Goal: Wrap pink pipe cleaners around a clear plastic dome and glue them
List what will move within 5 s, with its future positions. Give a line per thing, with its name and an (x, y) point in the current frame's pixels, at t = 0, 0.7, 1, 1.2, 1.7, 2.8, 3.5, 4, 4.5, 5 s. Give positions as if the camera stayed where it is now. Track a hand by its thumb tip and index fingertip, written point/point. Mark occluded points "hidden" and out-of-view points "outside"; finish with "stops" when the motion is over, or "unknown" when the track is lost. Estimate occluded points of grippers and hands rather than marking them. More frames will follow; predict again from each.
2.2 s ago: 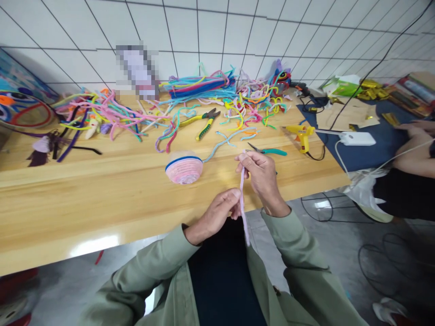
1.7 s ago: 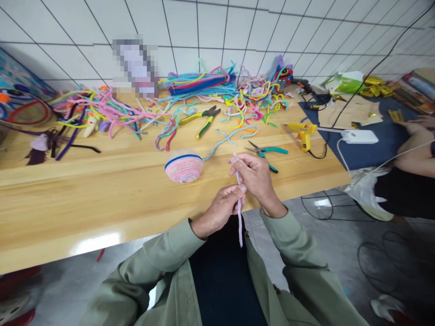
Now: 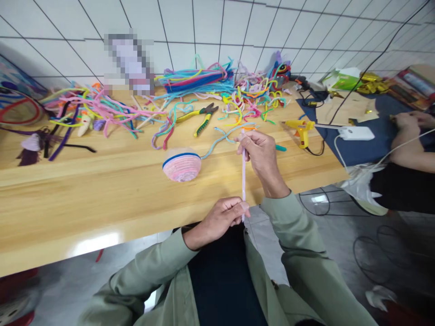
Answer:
pale pink pipe cleaner: (244, 177) (244, 173) (244, 193) (233, 191) (222, 161) (206, 149) (211, 149) stops
plastic dome wrapped in pink pipe cleaners: (181, 167) (181, 167) (181, 167) (181, 167) (184, 162) (177, 151) stops
left hand: (252, 202)/(246, 217) (237, 205)/(223, 217) (230, 209)/(227, 224) (207, 202)/(210, 216) (183, 173)/(190, 154) (177, 155)/(176, 140) (179, 156)/(176, 140) stops
right hand: (238, 134)/(235, 144) (228, 215)/(213, 202) (225, 211)/(213, 211) (222, 196)/(217, 198) (209, 161)/(206, 164) (194, 149)/(186, 151) (193, 151)/(182, 154) stops

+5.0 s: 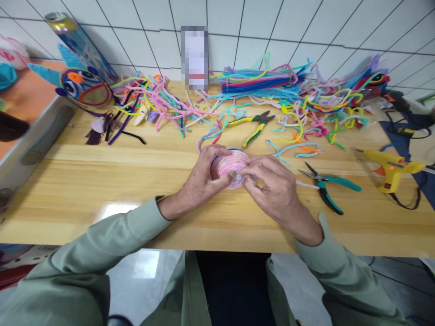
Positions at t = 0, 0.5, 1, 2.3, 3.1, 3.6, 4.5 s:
pale pink pipe cleaner: (277, 178) (282, 179) (281, 180) (281, 179) (281, 180) (280, 182) (269, 183)
left hand: (233, 173)/(231, 156) (234, 174)/(232, 157) (234, 171)/(232, 157) (233, 177)/(241, 156) (234, 182)/(242, 155) (238, 175)/(235, 159) (233, 171)/(227, 154)

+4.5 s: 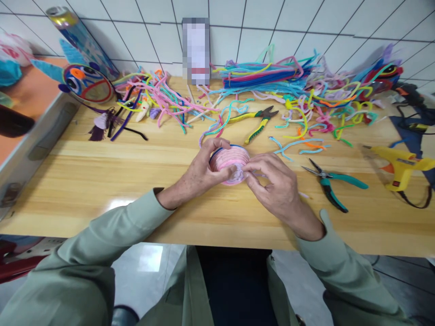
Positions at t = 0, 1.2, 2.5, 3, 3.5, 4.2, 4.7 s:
pale pink pipe cleaner: (272, 179) (261, 179) (256, 176) (256, 176) (257, 176) (256, 176) (251, 171)
left hand: (235, 167)/(229, 149) (234, 168)/(232, 150) (233, 163)/(224, 145) (233, 164)/(225, 148) (228, 161)/(226, 149) (233, 168)/(228, 145) (233, 158)/(230, 143)
right hand: (249, 172)/(241, 174) (249, 170)/(240, 173) (245, 170)/(238, 173) (245, 170)/(237, 173) (245, 170)/(237, 172) (245, 168)/(238, 171) (237, 171)/(237, 162)

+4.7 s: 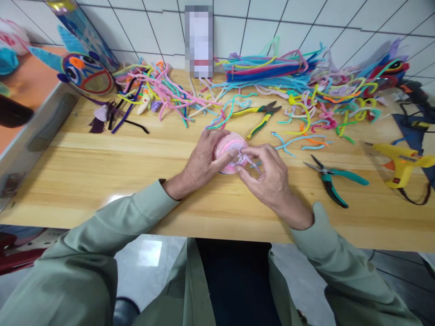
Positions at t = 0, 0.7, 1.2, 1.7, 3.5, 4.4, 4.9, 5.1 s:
pale pink pipe cleaner: (254, 164) (254, 166) (254, 163) (254, 161) (261, 146) stops
yellow hot glue gun: (403, 160) (403, 160) (403, 160) (403, 160) (425, 144) (275, 158) (272, 158) (271, 158)
left hand: (236, 152)/(232, 136) (237, 160)/(236, 139) (236, 162)/(241, 141) (233, 164)/(244, 149) (225, 155)/(233, 145) (226, 157)/(235, 146) (227, 162)/(234, 147) (227, 161)/(234, 146)
right hand: (239, 165)/(240, 156) (242, 166)/(243, 157) (242, 165)/(244, 159) (244, 163)/(244, 159) (389, 145)/(401, 156) (269, 172)/(265, 174) (266, 172)/(265, 177) (265, 173)/(263, 175)

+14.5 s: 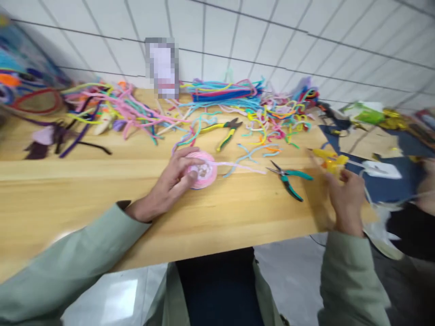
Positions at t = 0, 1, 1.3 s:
pale pink pipe cleaner: (237, 165) (233, 173) (232, 174)

